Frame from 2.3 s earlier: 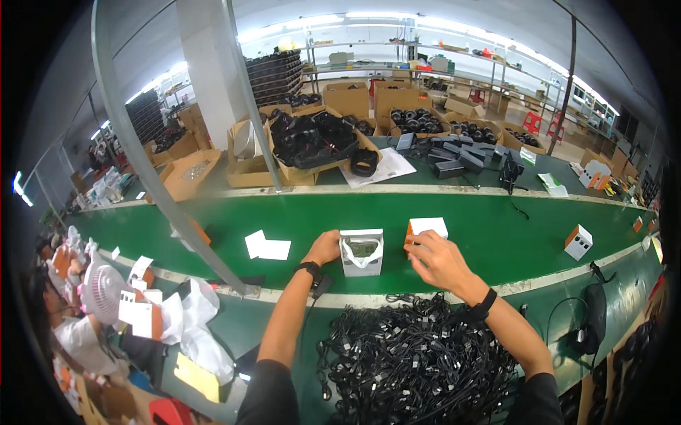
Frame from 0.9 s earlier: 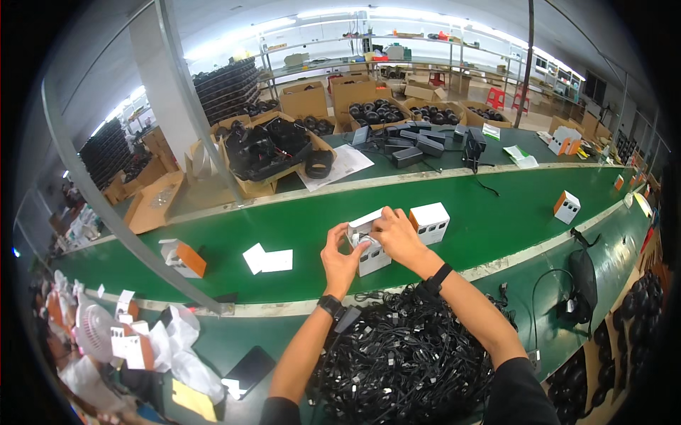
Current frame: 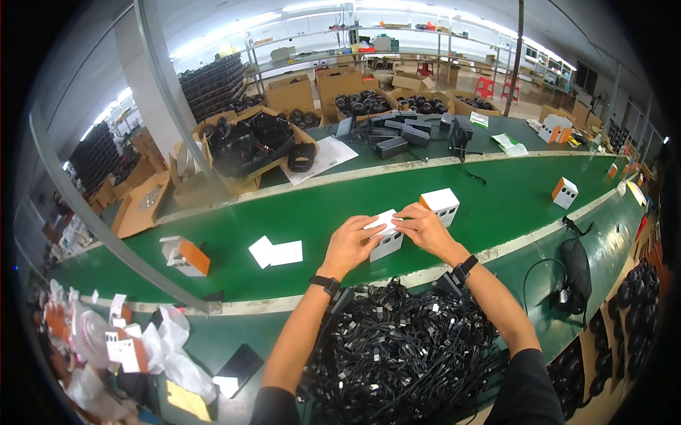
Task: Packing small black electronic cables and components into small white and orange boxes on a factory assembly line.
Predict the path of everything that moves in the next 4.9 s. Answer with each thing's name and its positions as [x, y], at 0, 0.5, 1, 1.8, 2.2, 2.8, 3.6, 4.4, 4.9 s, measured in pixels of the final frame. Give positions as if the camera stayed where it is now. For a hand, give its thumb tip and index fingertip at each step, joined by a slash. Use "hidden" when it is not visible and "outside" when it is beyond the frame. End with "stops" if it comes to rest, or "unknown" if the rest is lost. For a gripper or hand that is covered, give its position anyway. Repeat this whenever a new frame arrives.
small white and orange box: [383, 235] [400, 245] stops
small white and orange box: [186, 256] [186, 256] [186, 256] [186, 256] [186, 256] [259, 241] [261, 262] [286, 263] [302, 271]
white paper leaflets: [276, 252] [276, 252] [315, 250] [170, 396] outside hidden hidden hidden hidden
left hand: [384, 239]/[387, 225] [316, 238]/[300, 209] [320, 255]/[312, 238] [214, 375]/[191, 371] outside outside [269, 270]/[255, 239] [290, 257]/[282, 236] [315, 272]/[315, 253]
right hand: [402, 230]/[396, 221] [421, 235]/[411, 220] [407, 276]/[390, 261] [349, 258]/[339, 253] [312, 266]/[307, 262] [280, 230]/[269, 219] [313, 250]/[314, 248] [307, 261]/[307, 252] [331, 271]/[332, 264]

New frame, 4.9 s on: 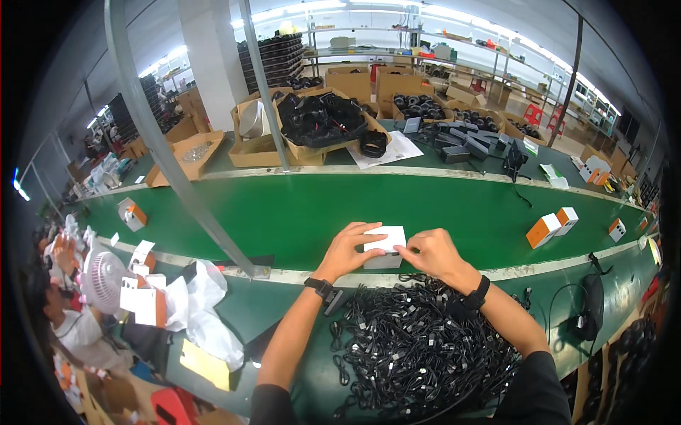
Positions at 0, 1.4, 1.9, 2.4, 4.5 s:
small white and orange box: [383, 246] [461, 260] stops
left hand: [384, 252]/[389, 234] [329, 381]/[313, 349] [319, 396]/[305, 381] [310, 403]/[305, 388] [311, 388]/[304, 379]

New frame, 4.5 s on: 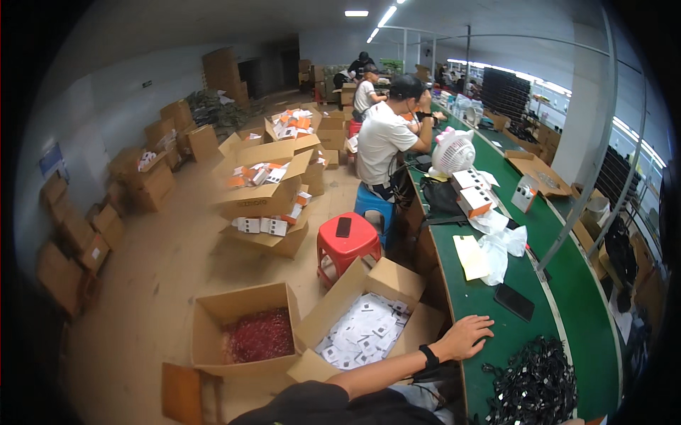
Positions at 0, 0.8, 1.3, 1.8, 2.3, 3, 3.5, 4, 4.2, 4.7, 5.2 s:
left hand: [484, 342]/[492, 333] [481, 343]/[490, 335] [478, 343]/[490, 335] [473, 343]/[484, 338] stops

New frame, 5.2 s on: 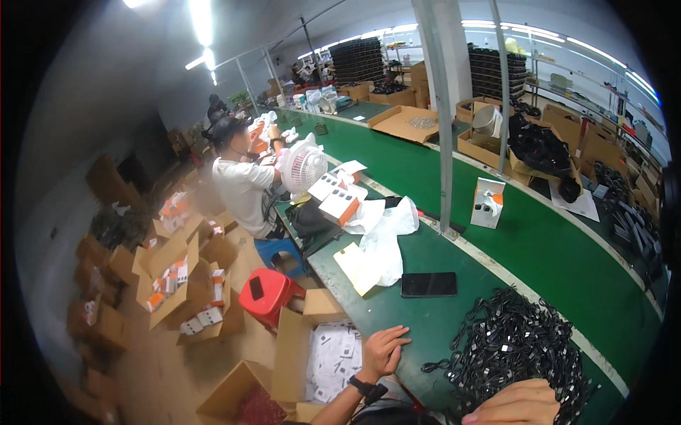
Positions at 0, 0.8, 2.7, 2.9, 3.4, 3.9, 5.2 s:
small white and orange box: [487, 203] [487, 203] [406, 325] [406, 322] [402, 313] stops
coiled black cable: hidden hidden [545, 341] [559, 329] [394, 314] [405, 315] [402, 317]
left hand: [400, 346]/[409, 340] [397, 350]/[402, 346] [412, 340]/[402, 305] [413, 327]/[396, 305] [405, 324]/[388, 301] [407, 319]/[388, 295] [418, 315]/[399, 289]
right hand: outside/[478, 423] [601, 314]/[570, 325] [542, 348]/[547, 339] [555, 333]/[559, 326] [407, 323]/[403, 313] [419, 324]/[409, 305] [428, 335]/[431, 324]

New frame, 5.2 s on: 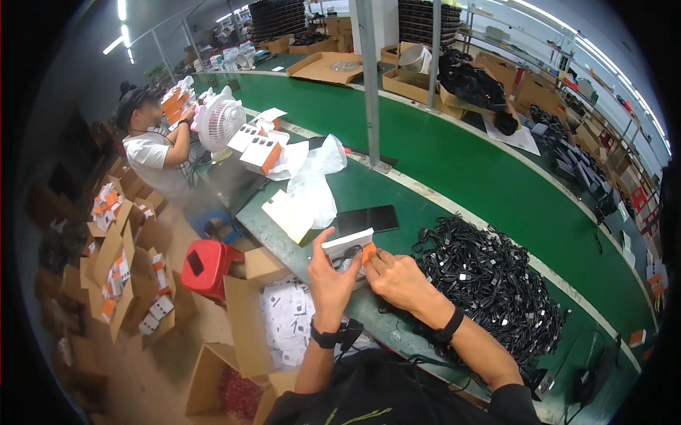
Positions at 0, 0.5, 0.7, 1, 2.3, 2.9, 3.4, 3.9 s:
small white and orange box: [350, 257] [354, 258] [354, 259] [351, 255] [359, 265] [429, 190] [529, 196] [541, 204]
left hand: [362, 254]/[336, 229] [361, 254]/[340, 229] [358, 256]/[348, 241] [359, 257]/[346, 238] [364, 282]/[373, 265] [372, 288]/[368, 259] [374, 290]/[374, 277] [373, 285]/[375, 275]
right hand: [378, 274]/[378, 262] [383, 266]/[387, 259] [383, 261]/[387, 252] [372, 275]/[371, 260] [381, 284]/[380, 264] [440, 208]/[443, 176] [533, 203]/[544, 186] [545, 212]/[555, 192]

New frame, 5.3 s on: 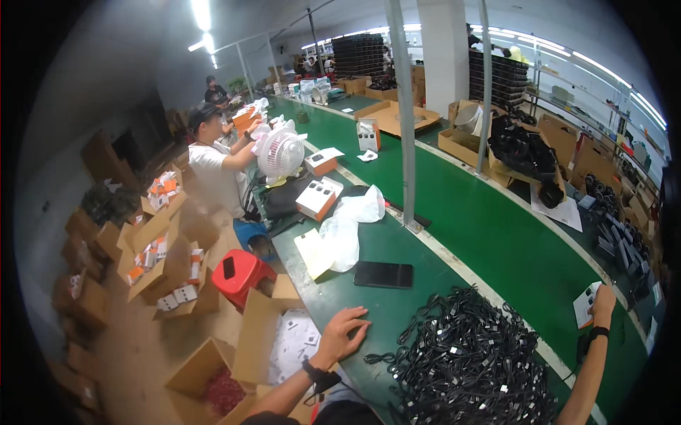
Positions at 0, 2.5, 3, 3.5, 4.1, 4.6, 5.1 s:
small white and orange box: [588, 304] [622, 321] [615, 307] stops
coiled black cable: hidden hidden hidden hidden hidden [475, 413] outside
left hand: [368, 326]/[371, 322] [368, 328]/[371, 322] [369, 331]/[371, 326] [374, 329]/[376, 324] [375, 331]/[377, 326] [428, 297]/[438, 278] [433, 170]/[401, 154]
right hand: [593, 313]/[603, 294] [622, 346]/[633, 322] [499, 410]/[505, 394] [475, 395]/[487, 389] [483, 404]/[490, 397] [470, 413]/[479, 411] outside/[518, 417]

